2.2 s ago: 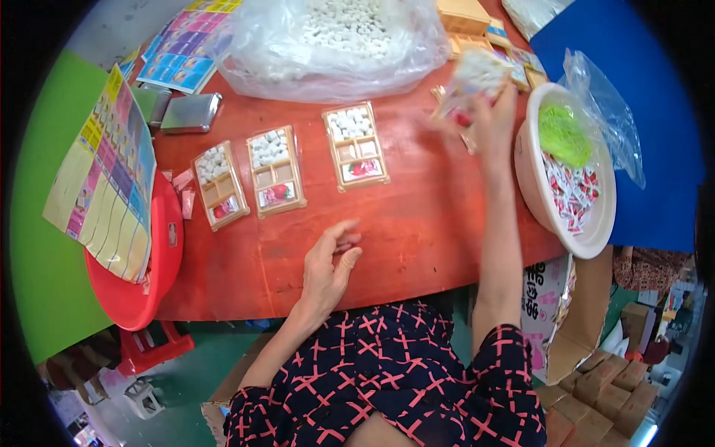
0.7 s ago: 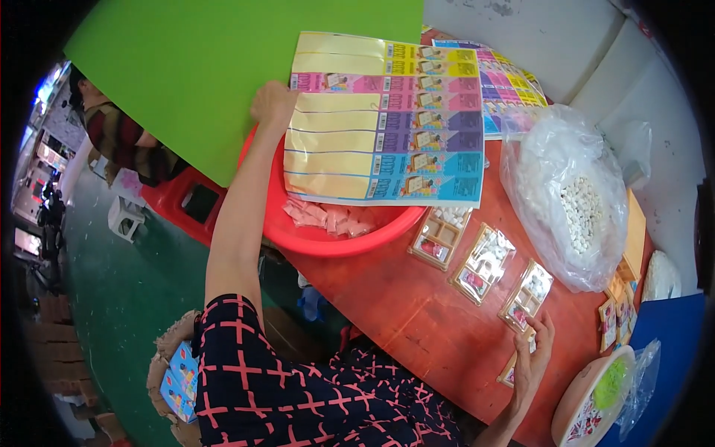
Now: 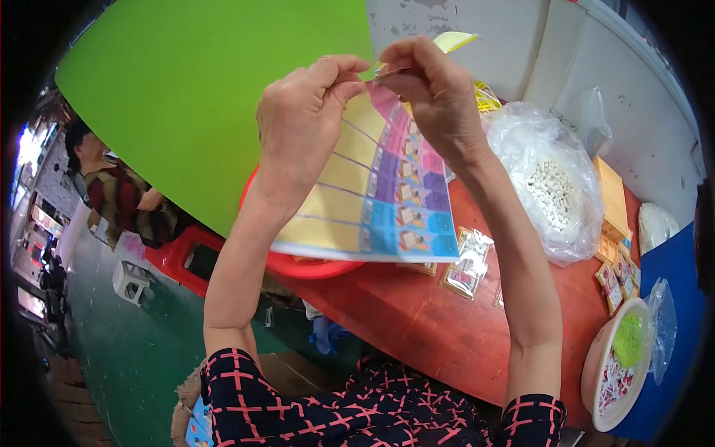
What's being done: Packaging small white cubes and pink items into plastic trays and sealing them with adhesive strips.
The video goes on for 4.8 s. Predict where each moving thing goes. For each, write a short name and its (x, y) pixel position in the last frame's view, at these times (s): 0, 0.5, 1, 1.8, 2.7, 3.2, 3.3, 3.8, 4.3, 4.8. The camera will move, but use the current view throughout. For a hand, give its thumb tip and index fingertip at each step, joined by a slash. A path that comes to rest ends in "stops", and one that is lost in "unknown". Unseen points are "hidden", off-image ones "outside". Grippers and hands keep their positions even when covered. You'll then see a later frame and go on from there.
colorful label sheet: (374, 179) (371, 212) (373, 215) (368, 209) (336, 107) (340, 122) (354, 138) stops
plastic tray of white cubes: hidden hidden hidden hidden (534, 336) (534, 336) (534, 336) (529, 340) (534, 366) (534, 366)
pink adhesive label strip: (391, 110) (414, 143) (413, 148) (414, 138) (613, 272) (560, 378) (554, 379) (547, 410) (532, 394) (527, 382)
blue adhesive label strip: (411, 244) (387, 284) (390, 284) (385, 291) (346, 179) hidden hidden hidden hidden hidden
left hand: (357, 82)/(358, 72) (379, 119)/(382, 116) (385, 125)/(376, 131) (373, 104)/(373, 116) (252, 87)/(242, 84) (270, 142)/(261, 145) (283, 107)/(270, 92) (518, 371)/(537, 337) (494, 377)/(525, 354) (521, 374)/(523, 353)
right hand: (392, 79)/(386, 57) (409, 104)/(400, 79) (396, 109)/(396, 86) (415, 108)/(391, 99) (664, 303)/(663, 291) (596, 400)/(594, 398) (594, 394)/(592, 392) (575, 421)/(573, 419) (567, 405)/(564, 403) (550, 390)/(553, 394)

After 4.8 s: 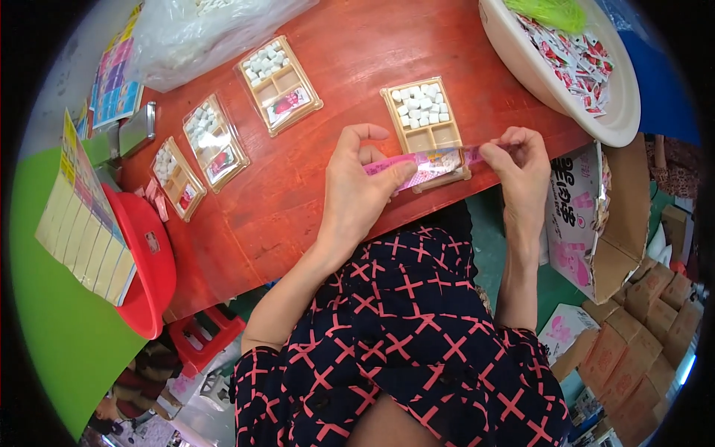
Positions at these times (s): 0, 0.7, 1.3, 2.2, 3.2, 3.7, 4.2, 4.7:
colorful label sheet: (86, 218) (86, 218) (86, 218) (86, 218) (86, 218) (86, 218) (89, 221) (53, 267)
plastic tray of white cubes: (426, 132) (426, 132) (441, 200) (404, 257) outside outside outside outside
pink adhesive label strip: (430, 167) (426, 158) (437, 210) (394, 235) outside outside outside outside
blue adhesive label strip: hidden hidden hidden hidden (109, 240) (109, 240) (118, 249) (32, 312)
left hand: (409, 164)/(385, 136) (402, 161)/(376, 130) (415, 204)/(395, 169) (388, 242)/(386, 228) (290, 184)/(267, 157) (91, 266)/(82, 265) (95, 249)/(85, 251) unknown
right hand: (488, 142)/(502, 141) (452, 140)/(485, 142) (462, 205)/(483, 220) (439, 222)/(444, 218) outside outside (101, 177)/(100, 164) unknown

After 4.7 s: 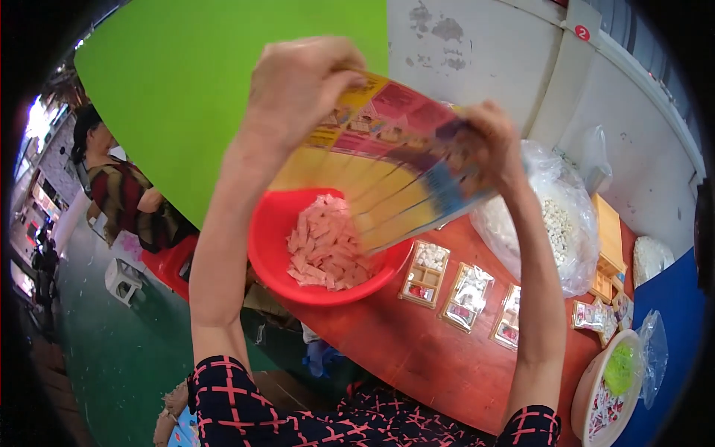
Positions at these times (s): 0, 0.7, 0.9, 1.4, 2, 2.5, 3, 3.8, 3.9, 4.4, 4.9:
colorful label sheet: (385, 156) (379, 206) (381, 219) (383, 212) (353, 225) (355, 223) (351, 235) (373, 222) (358, 226) (374, 230) (351, 233)
blue adhesive label strip: (464, 188) (484, 168) (478, 173) (482, 169) (461, 158) hidden hidden hidden (429, 203) (408, 220) (423, 221)
left hand: (357, 75)/(365, 58) (370, 201)/(351, 171) (364, 221)/(349, 189) (313, 224)/(309, 225) (274, 199)/(267, 186) (298, 216)/(281, 221) (301, 216)/(288, 218) (359, 222)/(348, 220) (330, 218)/(322, 215) (366, 230)/(363, 222) (329, 225)/(324, 223)
right hand: (471, 130)/(460, 114) (392, 190)/(383, 166) (398, 202)/(384, 188) (405, 198)/(401, 163) (380, 194)/(378, 187) (420, 171)/(414, 133) (413, 202)/(414, 193) (440, 185)/(440, 162) (441, 188)/(444, 164) (427, 194)/(431, 175) (438, 206)/(438, 214)

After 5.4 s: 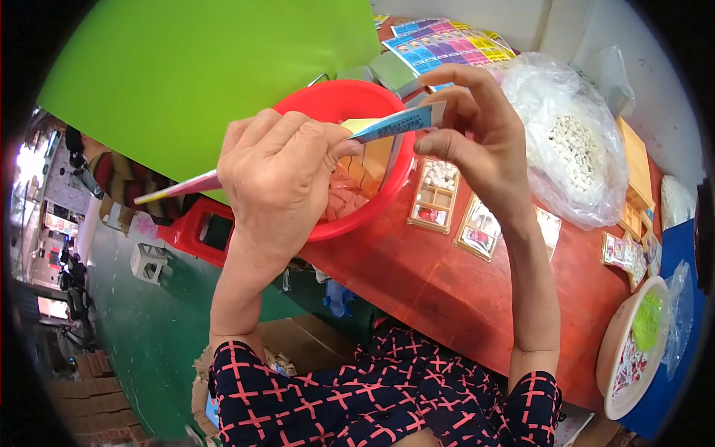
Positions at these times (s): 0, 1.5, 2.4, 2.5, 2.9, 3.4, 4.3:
colorful label sheet: (357, 151) (283, 175) (307, 174) (307, 174) (286, 182) (289, 175) (277, 153)
blue adhesive label strip: (413, 118) (420, 154) (443, 157) (445, 157) (438, 149) (411, 158) (473, 144)
left hand: (345, 145)/(337, 142) (419, 136)/(418, 136) (420, 164)/(416, 162) (419, 160)/(416, 161) (416, 155)/(416, 148) (416, 140)/(420, 144) (378, 96)/(370, 97)
right hand: (419, 140)/(421, 95) (452, 157)/(440, 145) (457, 139)/(470, 119) (458, 140)/(471, 119) (459, 138)/(465, 112) (446, 159)/(434, 150) (508, 168)/(509, 169)

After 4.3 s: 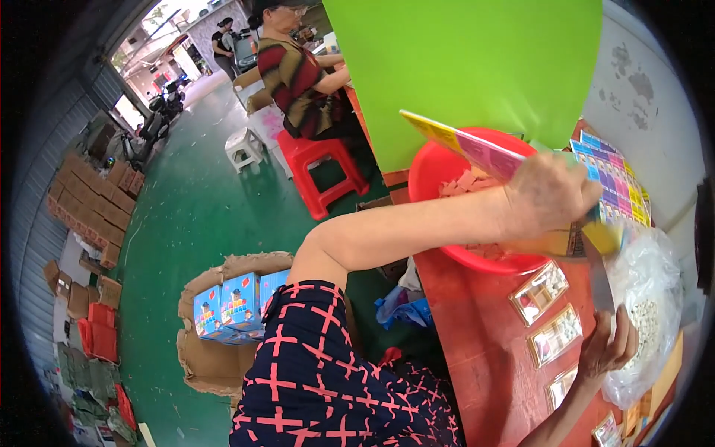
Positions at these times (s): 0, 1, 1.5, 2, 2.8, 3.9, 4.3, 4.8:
colorful label sheet: (503, 179) (525, 197) stops
plastic tray of white cubes: (562, 388) (562, 388) (568, 384) (536, 429) (533, 432) outside outside outside
blue adhesive label strip: (599, 279) outside outside outside (522, 438) outside outside outside
left hand: (580, 200)/(577, 196) (572, 247)/(579, 247) (562, 391)/(587, 376) (529, 424)/(557, 417) (523, 422)/(537, 405) outside/(505, 445) outside outside
right hand: (605, 313)/(607, 315) outside outside outside outside outside outside outside

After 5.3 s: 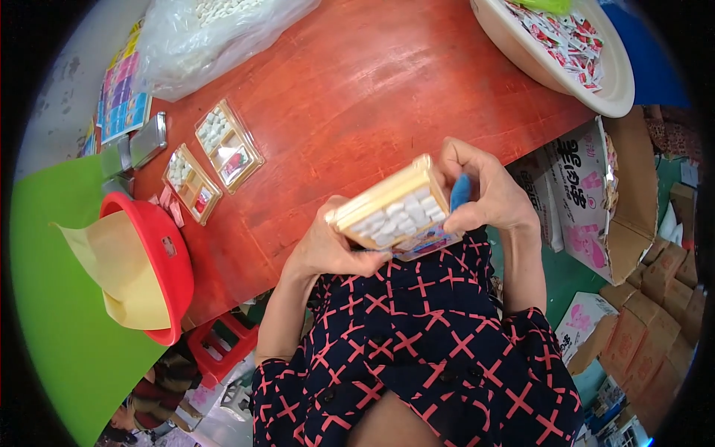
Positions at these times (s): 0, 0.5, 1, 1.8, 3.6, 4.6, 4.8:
colorful label sheet: (117, 272) (117, 272) (117, 272) (117, 272) (117, 272) (80, 308) (67, 317)
plastic tray of white cubes: (393, 212) (371, 193) (430, 190) (422, 210) outside outside outside
blue adhesive label strip: (430, 235) (398, 204) (369, 220) (335, 239) hidden outside outside
left hand: (386, 256)/(398, 215) (383, 233)/(381, 198) (406, 236)/(406, 226) (417, 220)/(394, 193) (272, 207)/(269, 188) (64, 322)/(57, 328) (73, 364)/(69, 369)
right hand: (443, 229)/(463, 180) (413, 184)/(451, 127) (438, 172)/(433, 161) (450, 167)/(437, 174) outside (223, 145)/(217, 147) (117, 154)/(112, 158)

